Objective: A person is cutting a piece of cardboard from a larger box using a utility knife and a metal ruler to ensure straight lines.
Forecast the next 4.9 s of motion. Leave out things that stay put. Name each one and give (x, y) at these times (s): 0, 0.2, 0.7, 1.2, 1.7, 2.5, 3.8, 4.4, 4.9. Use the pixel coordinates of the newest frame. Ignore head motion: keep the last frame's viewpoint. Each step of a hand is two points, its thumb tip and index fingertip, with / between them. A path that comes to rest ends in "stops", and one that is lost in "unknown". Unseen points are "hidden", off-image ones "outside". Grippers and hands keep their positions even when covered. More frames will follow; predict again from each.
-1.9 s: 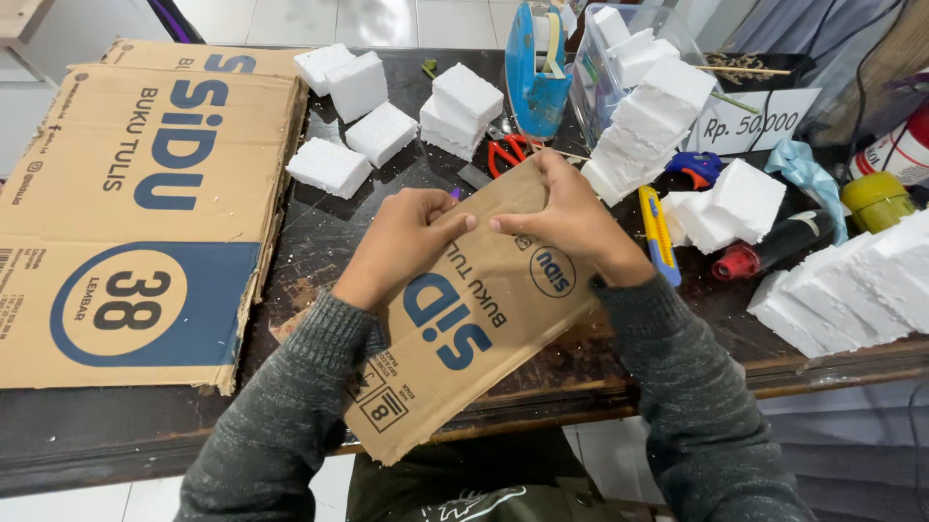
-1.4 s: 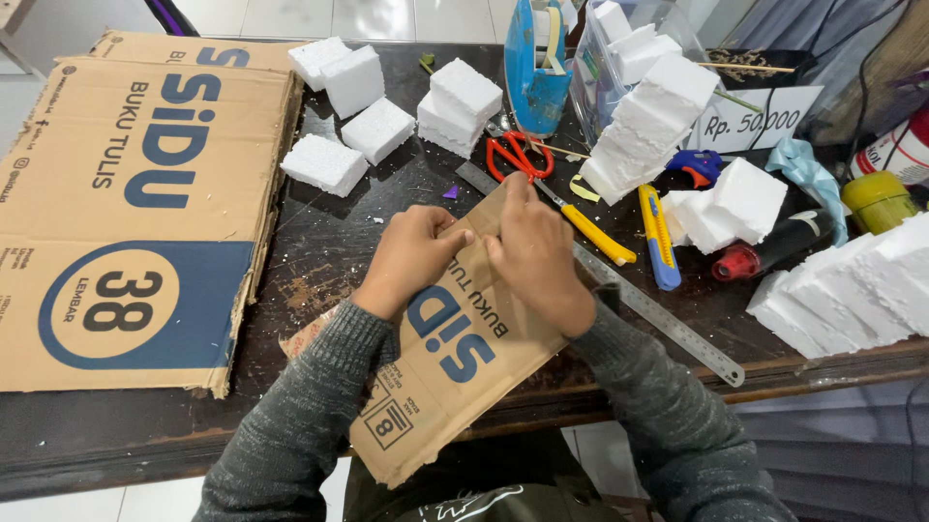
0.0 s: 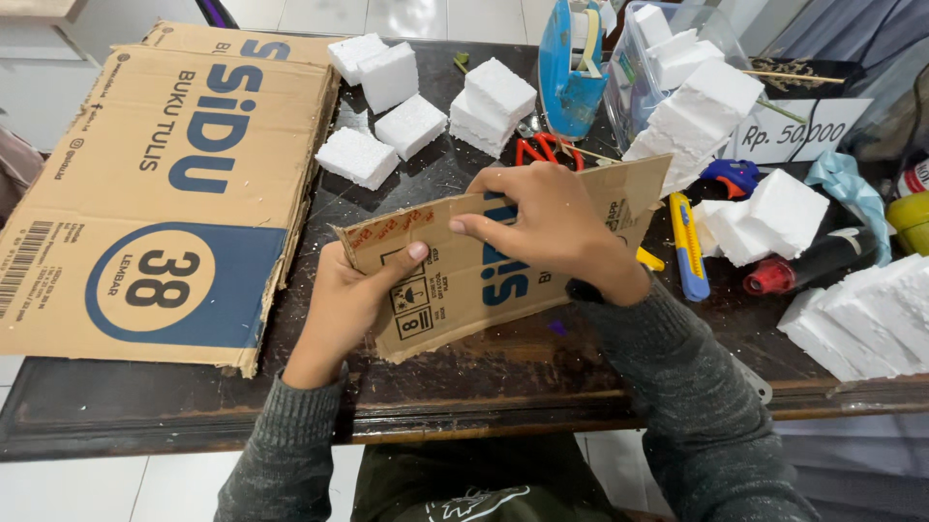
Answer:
small SiDU cardboard piece: (501, 268) (507, 274) (505, 276) (510, 226) (513, 238) (510, 279) (497, 303) (494, 312) (488, 293)
left hand: (434, 254)/(432, 253) (436, 255)/(433, 256) (429, 265)/(430, 246) (502, 341)/(444, 217) (519, 410)/(464, 245) (492, 371)/(444, 293) (487, 370)/(451, 258) (499, 376)/(462, 305) (419, 345)/(392, 277)
right hand: (462, 225)/(465, 213) (453, 226)/(461, 217) (475, 249)/(467, 216) (463, 247)/(469, 219) (480, 262)/(508, 246) (485, 290)/(521, 283) (544, 333)/(546, 317) (532, 302)/(559, 301) (554, 332)/(619, 218)

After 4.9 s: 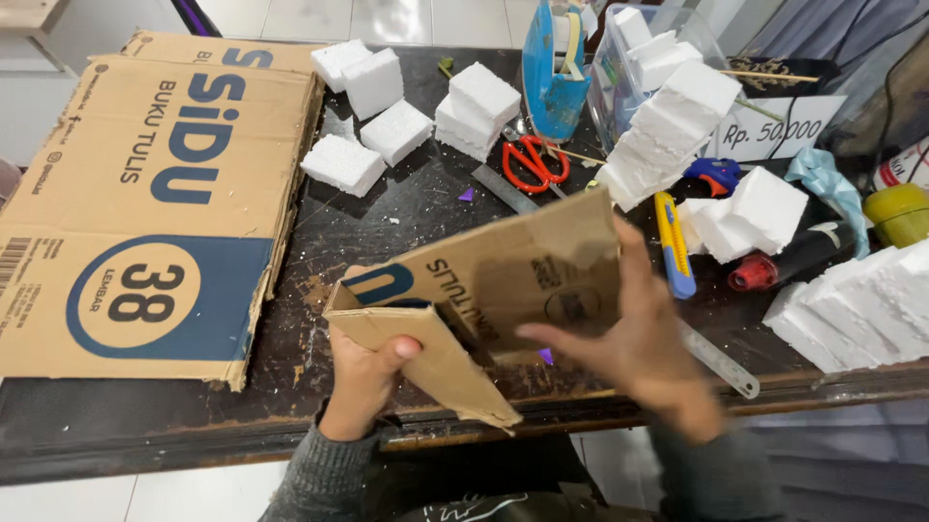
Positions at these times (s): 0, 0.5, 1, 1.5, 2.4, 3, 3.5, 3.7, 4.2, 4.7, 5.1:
small SiDU cardboard piece: (472, 297) (471, 295) (461, 278) (451, 286) (477, 348) (503, 382) (432, 307) (443, 301) (422, 301) (422, 323) (431, 328)
metal ruler: (704, 352) (704, 352) (704, 352) (704, 352) (704, 352) (704, 352) (704, 352) (704, 352) (552, 230) (559, 238) (558, 249)
left hand: (404, 352)/(377, 284) (409, 328)/(389, 283) (351, 287)/(372, 284) (363, 279)/(379, 276) (475, 396)/(418, 338) (502, 441)/(483, 370) (445, 362)/(424, 265) (356, 287)/(378, 256) (417, 413)/(421, 330) (455, 348)/(450, 280) (477, 329)/(452, 269)
right hand: (538, 335)/(598, 220) (491, 301)/(617, 234) (501, 317)/(514, 274) (511, 345)/(499, 312) (538, 358)/(527, 312) (427, 418)/(427, 434) (482, 419)/(491, 296) (506, 309)/(503, 263) (556, 268)/(556, 231) (616, 313)/(625, 282) (625, 310)/(606, 291)

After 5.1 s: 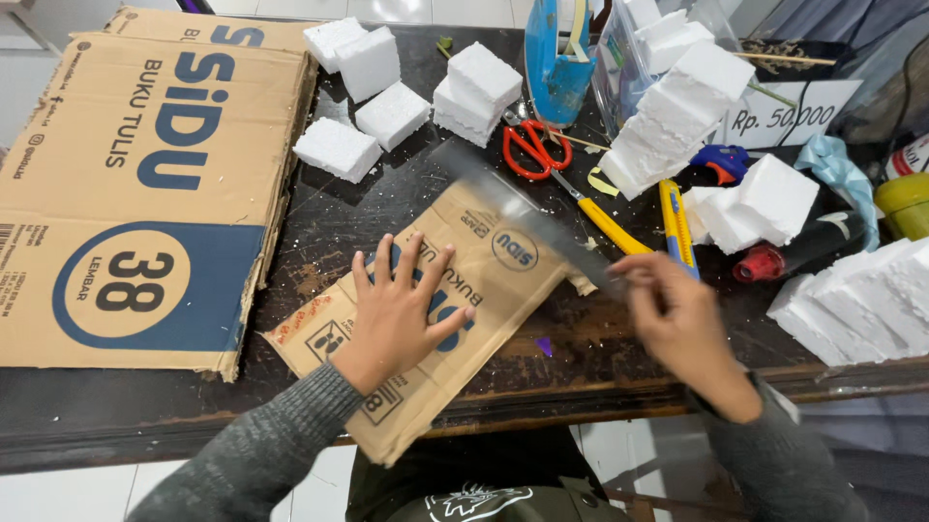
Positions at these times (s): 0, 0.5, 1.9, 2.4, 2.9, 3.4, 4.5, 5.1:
metal ruler: (559, 239) (509, 287) (552, 290) (549, 286) (477, 236) (536, 282) (548, 290) (553, 293)
yellow craft knife: (602, 220) (602, 220) (611, 194) (550, 172) (474, 199) (470, 202) (581, 271) (617, 298)
left hand: (475, 320)/(450, 259) (479, 311)/(446, 247) (495, 287)/(436, 244) (497, 281)/(436, 242) (494, 284)/(437, 243) (494, 279)/(437, 244) (499, 277)/(436, 244) (502, 277)/(436, 247)
right hand: (627, 303)/(607, 284) (526, 324)/(530, 304) (596, 251)/(589, 215) (537, 239)/(517, 212) (476, 256)/(470, 240) (490, 256)/(477, 244) (577, 316)/(566, 310) (613, 340)/(603, 336)

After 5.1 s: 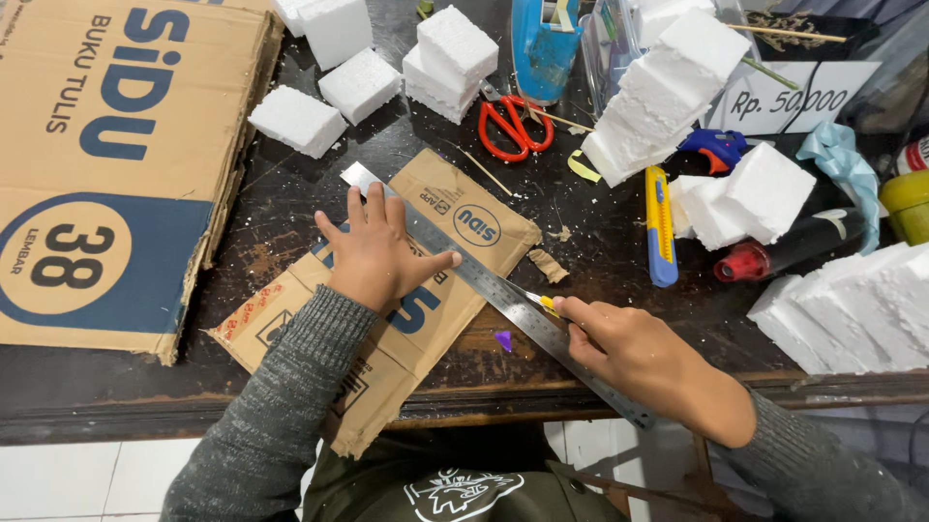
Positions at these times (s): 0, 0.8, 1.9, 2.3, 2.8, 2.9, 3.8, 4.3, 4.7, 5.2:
small SiDU cardboard piece: (385, 297) (388, 295) (412, 332) (408, 342) (402, 329) (405, 327) (374, 280) (366, 273) stops
metal ruler: (496, 291) (495, 291) (519, 223) stops
yellow craft knife: (550, 304) (518, 207) stops
red-handled scissors: (508, 116) (508, 116) (508, 116) (508, 116) (508, 116) (502, 116) (579, 210) (538, 284) (525, 283) (525, 281)
left hand: (465, 266)/(400, 231) (459, 256)/(398, 201) (436, 281)/(426, 251) (437, 294)/(443, 272) (416, 275)/(428, 247) (406, 278)/(416, 253) (371, 210)/(367, 202) (354, 194)/(352, 185) stops
right hand: (577, 337)/(567, 332) (504, 316)/(518, 263) (507, 263)/(510, 225) (456, 232)/(450, 257) (518, 163)/(518, 158) (509, 151)/(512, 130) (570, 232)/(564, 209) (525, 315)/(507, 290) (514, 308)/(500, 292) (509, 306)/(498, 295)

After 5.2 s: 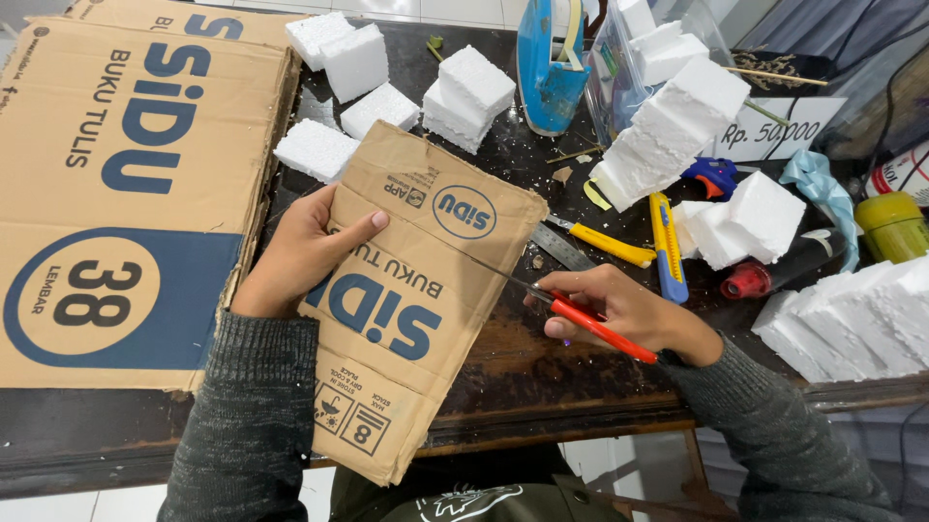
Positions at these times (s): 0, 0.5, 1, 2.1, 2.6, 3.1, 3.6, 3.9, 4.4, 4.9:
small SiDU cardboard piece: (409, 297) (407, 296) (407, 298) (404, 300) (407, 303) (380, 185) (478, 297) (445, 277) (328, 123) (357, 126)
red-handled scissors: (563, 304) (556, 303) (546, 301) (522, 293) (528, 294) (569, 243) (566, 170) (612, 217) (519, 285) (433, 309)
left hand: (400, 225)/(394, 214) (404, 226)/(396, 213) (406, 231)/(395, 215) (400, 229)/(391, 209) (402, 229)/(393, 210) (295, 153)/(290, 130) (386, 330)/(400, 307) (333, 294)/(337, 266) (229, 208)/(223, 201) (260, 218)/(251, 207)
right hand: (548, 328)/(531, 317) (539, 325)/(536, 313) (527, 322)/(526, 319) (486, 305)/(492, 298) (504, 309)/(516, 315) (536, 282)/(538, 254) (535, 215)/(540, 187) (570, 194)/(594, 157) (504, 281)/(496, 269) (420, 323)/(411, 297)

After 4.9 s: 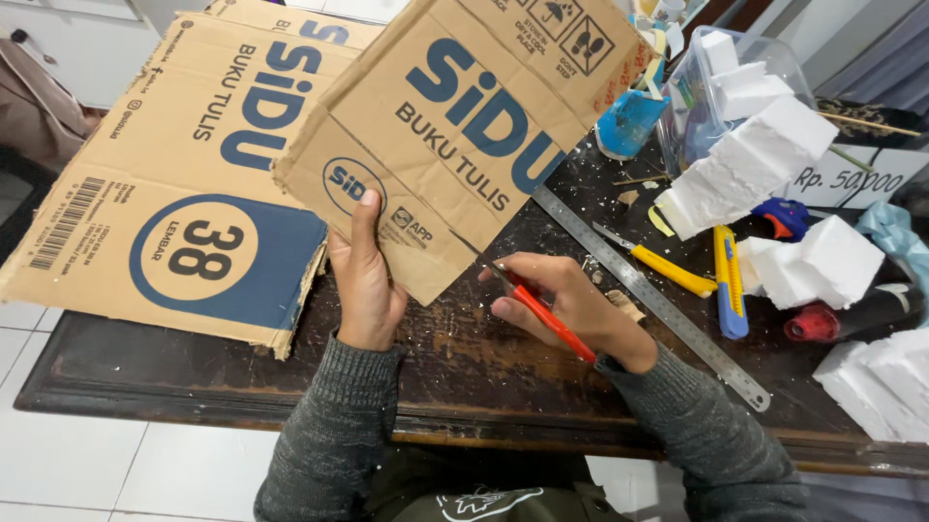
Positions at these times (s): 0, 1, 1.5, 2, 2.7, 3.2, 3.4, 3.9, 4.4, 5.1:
small SiDU cardboard piece: (464, 128) (483, 146) (496, 146) (530, 151) (517, 160) (485, 163) (449, 173) (449, 253) (456, 265) (461, 266)
red-handled scissors: (525, 296) (528, 306) (533, 304) (528, 304) (524, 302) (537, 306) (559, 314) (540, 370) (522, 374) (521, 375)
left hand: (369, 199)/(360, 189) (399, 213)/(391, 198) (443, 226)/(430, 203) (457, 236)/(444, 206) (459, 248)/(440, 206) (444, 240)/(421, 201) (438, 240)/(414, 199) (433, 308)/(417, 268) (440, 327)/(421, 289) (440, 330)/(431, 292)
right hand: (495, 313)/(484, 290) (497, 304)/(506, 317) (501, 304)/(508, 325) (500, 304)/(518, 333) (497, 336)/(517, 328) (542, 315)/(526, 344) (576, 304)/(541, 360) (509, 372)/(521, 378) (493, 362)/(519, 398) (488, 391)/(534, 404)

